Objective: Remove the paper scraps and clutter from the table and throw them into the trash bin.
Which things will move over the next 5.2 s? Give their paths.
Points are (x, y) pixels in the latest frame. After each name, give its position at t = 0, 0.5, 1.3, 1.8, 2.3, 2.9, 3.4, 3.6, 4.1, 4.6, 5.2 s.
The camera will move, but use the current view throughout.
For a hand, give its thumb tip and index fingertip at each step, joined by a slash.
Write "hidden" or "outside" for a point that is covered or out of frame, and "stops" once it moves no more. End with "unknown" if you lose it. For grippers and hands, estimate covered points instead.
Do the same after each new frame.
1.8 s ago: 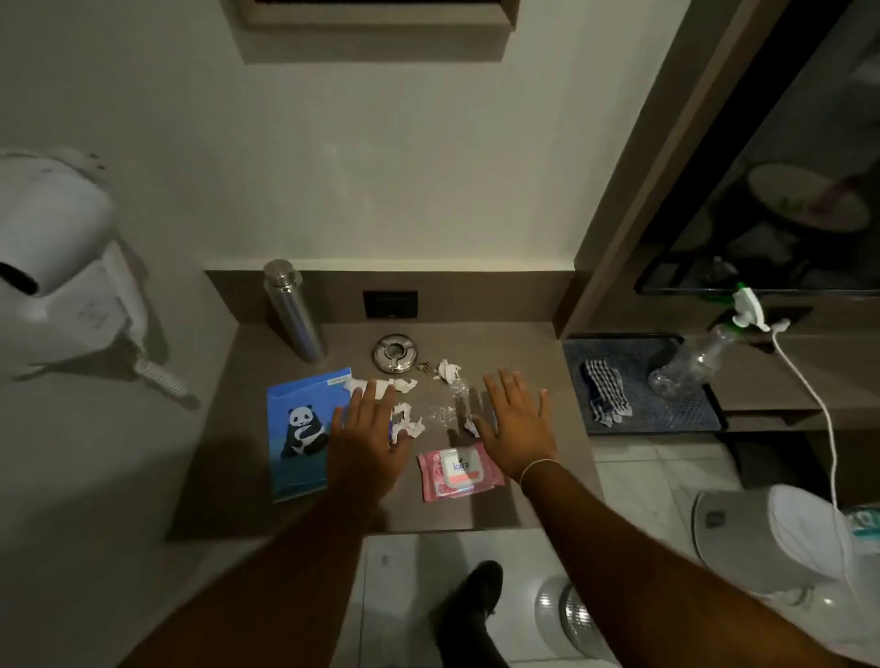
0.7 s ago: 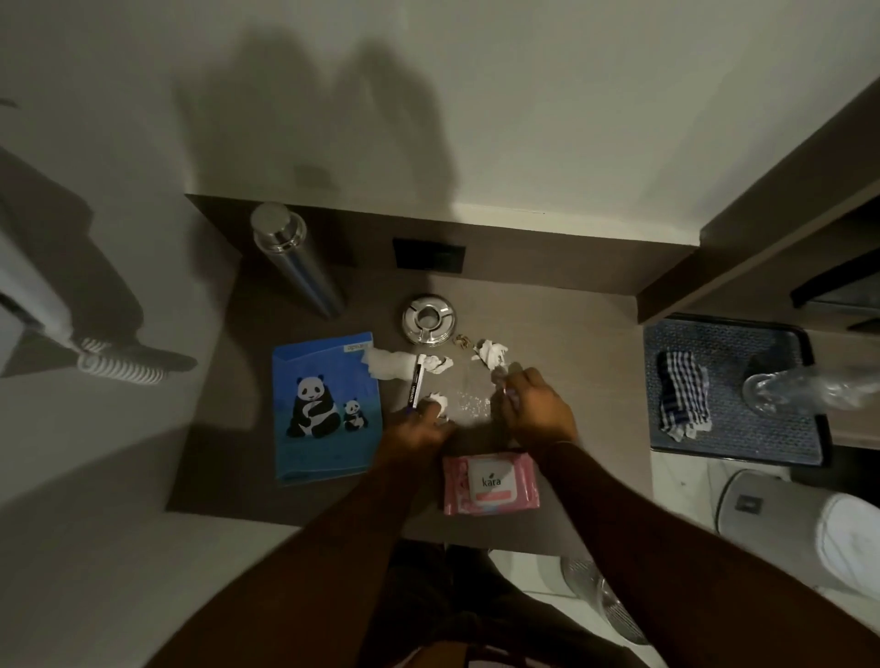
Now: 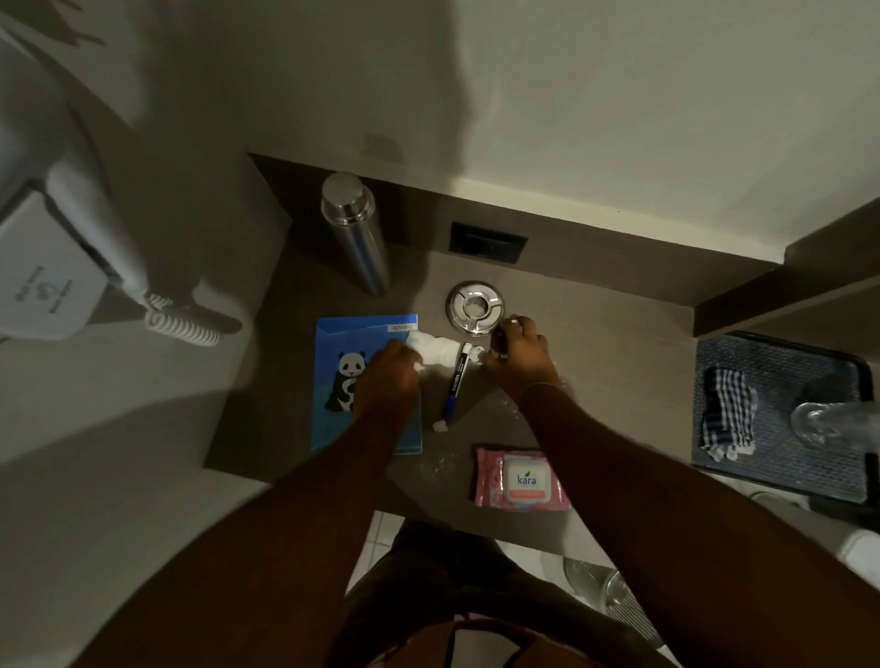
crumpled white paper scraps: (454, 351) (472, 353) (499, 379) (515, 400) (507, 411) (571, 387) (621, 480) hidden hidden hidden (683, 611)
left hand: (415, 363)/(414, 359) (443, 350)/(434, 334) (437, 433)/(441, 420) (452, 430)/(451, 420) (459, 412)/(459, 402) (580, 395)/(591, 385) (626, 510)/(646, 467) (637, 575)/(658, 514) outside outside (652, 641)/(667, 602)
right hand: (482, 356)/(505, 328) (476, 368)/(483, 347) (499, 395)/(496, 377) (517, 406)/(517, 388) (519, 414)/(509, 410) (591, 389)/(571, 380) (623, 465)/(608, 462) (642, 512)/(611, 502) outside/(670, 636) outside (705, 652)/(688, 653)

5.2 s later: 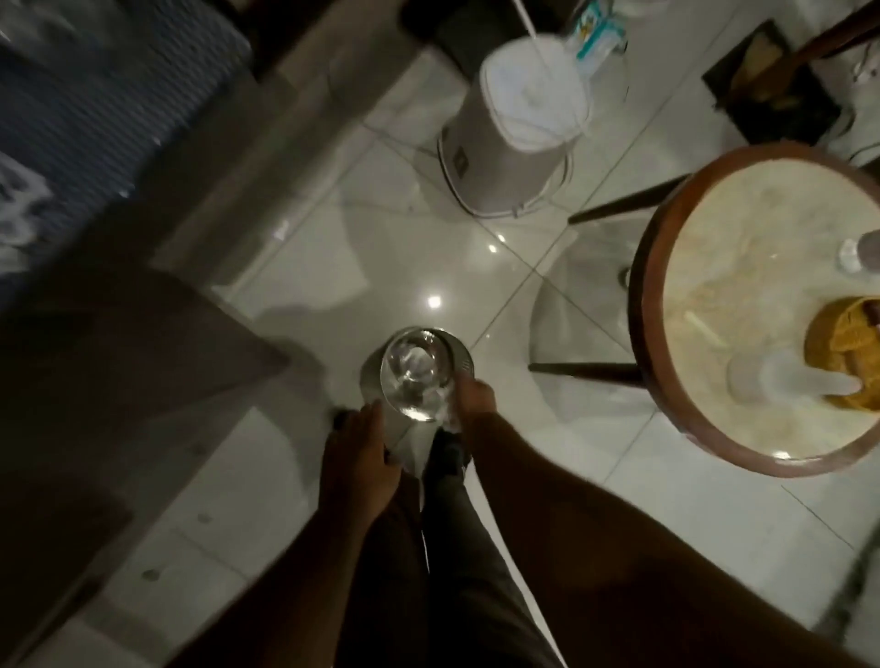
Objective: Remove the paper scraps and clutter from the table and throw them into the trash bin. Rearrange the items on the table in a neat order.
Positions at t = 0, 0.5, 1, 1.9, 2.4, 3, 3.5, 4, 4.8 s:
left hand: (391, 450)/(371, 395) (386, 399)/(359, 368) (270, 430)/(179, 326) outside outside outside outside outside outside
right hand: (452, 374)/(444, 395) (436, 375)/(463, 343) (383, 393)/(402, 274) outside outside outside outside outside outside

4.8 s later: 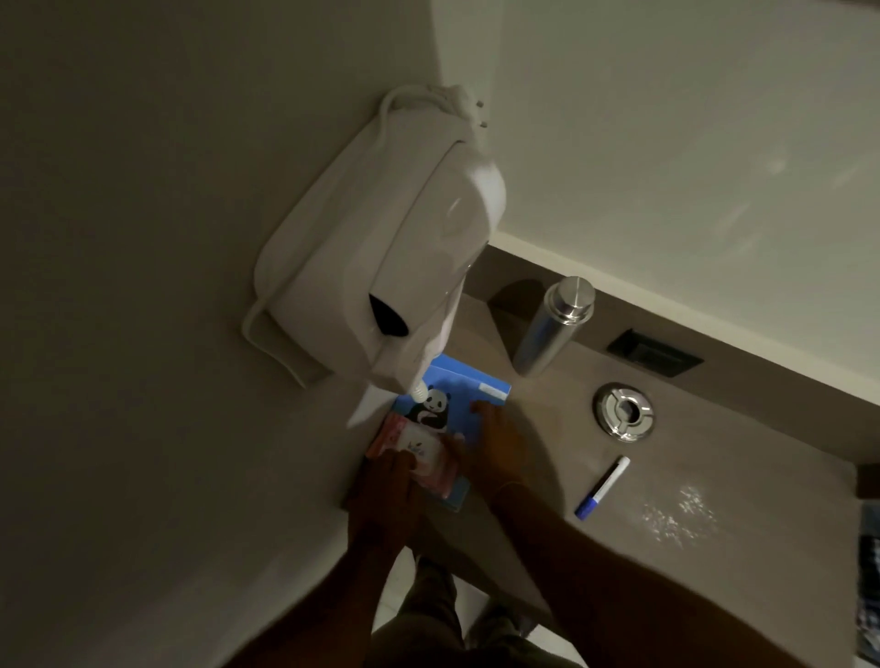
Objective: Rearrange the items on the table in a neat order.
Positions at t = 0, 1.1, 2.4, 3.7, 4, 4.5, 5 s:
blue and white marker: (602, 488) hidden (478, 414) (481, 422) stops
steel water bottle: (553, 326) (479, 287) (472, 290) stops
round steel ashtray: (624, 412) (624, 412) (524, 367) (516, 355) stops
left hand: (415, 491)/(407, 482) (456, 480)/(461, 444) (478, 425)/(465, 403) (599, 460)/(595, 422) (649, 478)/(645, 432) (667, 507)/(669, 465) (687, 529)/(683, 479)
right hand: (440, 435)/(463, 408) (459, 330)/(489, 308) (508, 385)/(535, 367) (604, 439)/(636, 408) (658, 473)/(695, 441) (816, 543)/(829, 528) outside

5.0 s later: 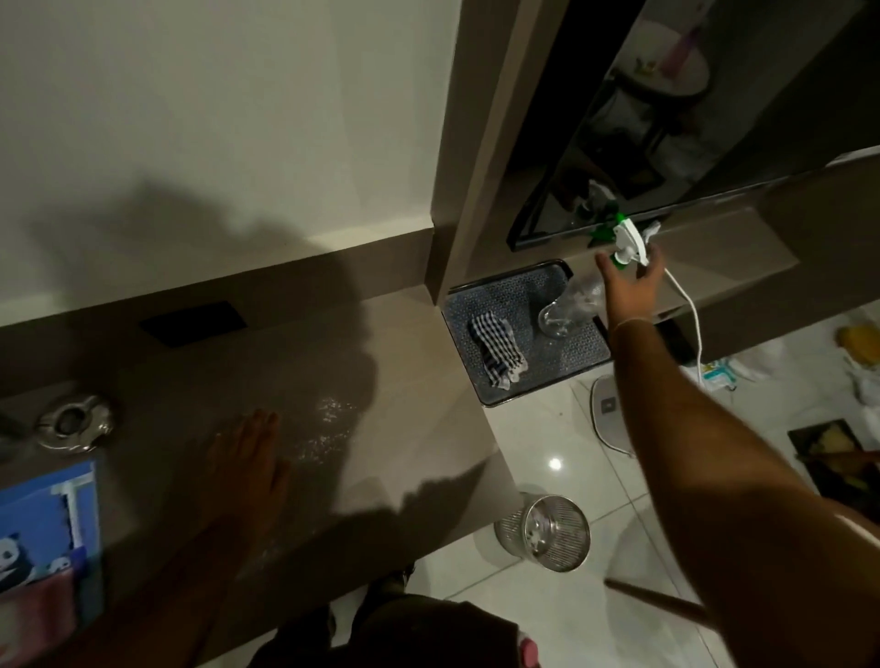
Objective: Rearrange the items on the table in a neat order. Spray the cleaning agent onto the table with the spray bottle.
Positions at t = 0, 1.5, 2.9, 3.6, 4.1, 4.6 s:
clear spray bottle: (586, 293) (521, 506) (439, 574) (498, 535) (469, 552) (497, 534)
left hand: (287, 455)/(271, 413) (199, 581)/(183, 539) (116, 635)/(96, 586) (151, 602)/(138, 551) (154, 591)/(142, 539) (141, 579)/(125, 530)
right hand: (595, 260)/(639, 251) (443, 491)/(459, 493) (315, 565)/(322, 572) (417, 503)/(422, 500) (359, 527)/(368, 530) (398, 502)/(404, 503)

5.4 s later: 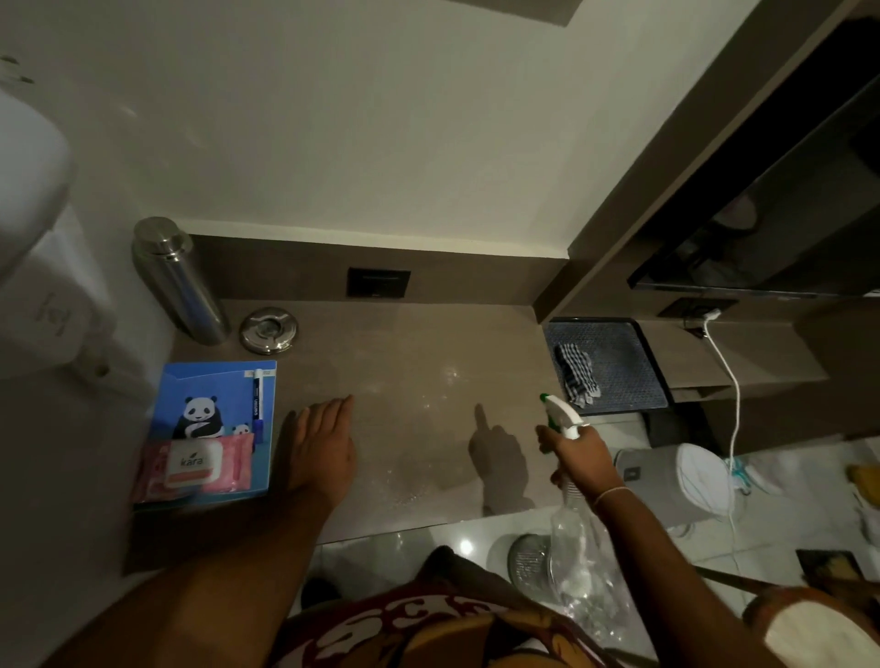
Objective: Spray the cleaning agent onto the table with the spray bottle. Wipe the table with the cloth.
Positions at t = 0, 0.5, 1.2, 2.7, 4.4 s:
clear spray bottle: (582, 530) (594, 491) (733, 409) (703, 342) (622, 360)
checkered cloth: (577, 373) (577, 373) (577, 373) (577, 373) (511, 392)
left hand: (350, 437)/(347, 396) (364, 399)/(357, 372) (448, 386)/(429, 374) (442, 411)/(445, 366) (269, 485)/(245, 450)
right hand: (542, 433)/(548, 438) (504, 443)/(497, 436) (687, 373)/(685, 377) (666, 354)/(695, 359) (500, 412)/(508, 389)

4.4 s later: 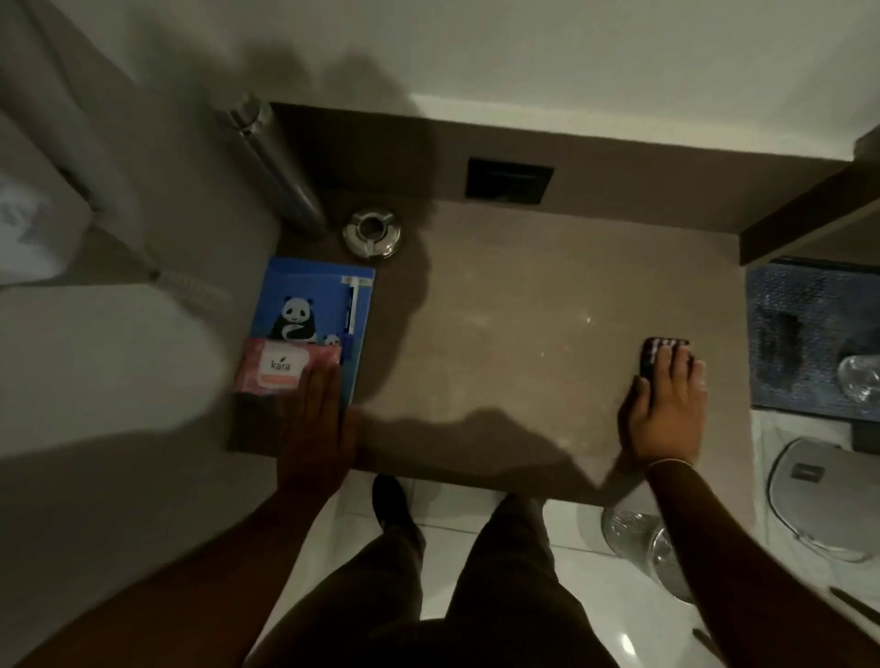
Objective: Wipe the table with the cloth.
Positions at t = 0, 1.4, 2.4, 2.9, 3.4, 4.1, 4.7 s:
checkered cloth: (665, 358) (448, 401) (428, 430) (605, 261) (508, 348) (390, 341) (429, 220)
left hand: (347, 407)/(328, 365) (354, 412)/(343, 378) (377, 396)/(362, 358) (384, 393)/(358, 353) (378, 390)/(361, 352) (378, 395)/(364, 358) (383, 396)/(362, 358)
right hand: (641, 383)/(662, 354) (437, 429)/(438, 392) (446, 457)/(430, 420) (562, 282)/(580, 251) (496, 383)/(494, 346) (386, 377)/(384, 339) (408, 247)/(420, 212)

